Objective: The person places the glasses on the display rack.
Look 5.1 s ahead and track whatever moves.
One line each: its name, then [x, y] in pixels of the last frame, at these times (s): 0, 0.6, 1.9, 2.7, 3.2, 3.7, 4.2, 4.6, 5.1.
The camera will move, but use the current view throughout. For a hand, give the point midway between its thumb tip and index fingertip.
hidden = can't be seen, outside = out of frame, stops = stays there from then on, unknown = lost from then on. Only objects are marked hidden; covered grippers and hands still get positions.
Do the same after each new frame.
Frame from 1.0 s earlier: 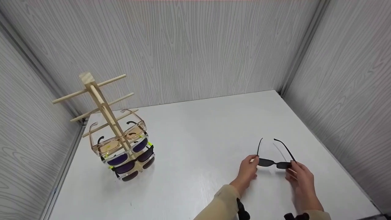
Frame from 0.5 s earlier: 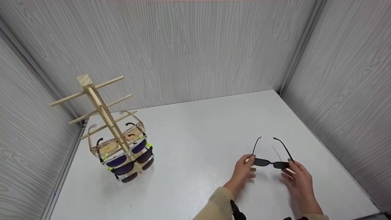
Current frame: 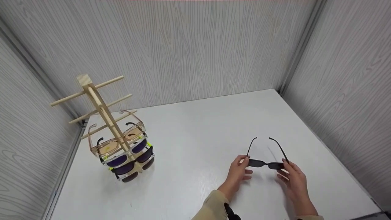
narrow black sunglasses: [266, 164] [259, 164] [241, 164] [230, 162] [225, 162] [219, 161] [213, 159] [208, 156] [204, 151]
left hand: [246, 154] [238, 155] [221, 157] [210, 157] [204, 158] [197, 158] [191, 158] [186, 155] [181, 152]
right hand: [279, 157] [272, 157] [254, 155] [242, 152] [237, 151] [230, 149] [224, 145] [220, 141] [216, 136]

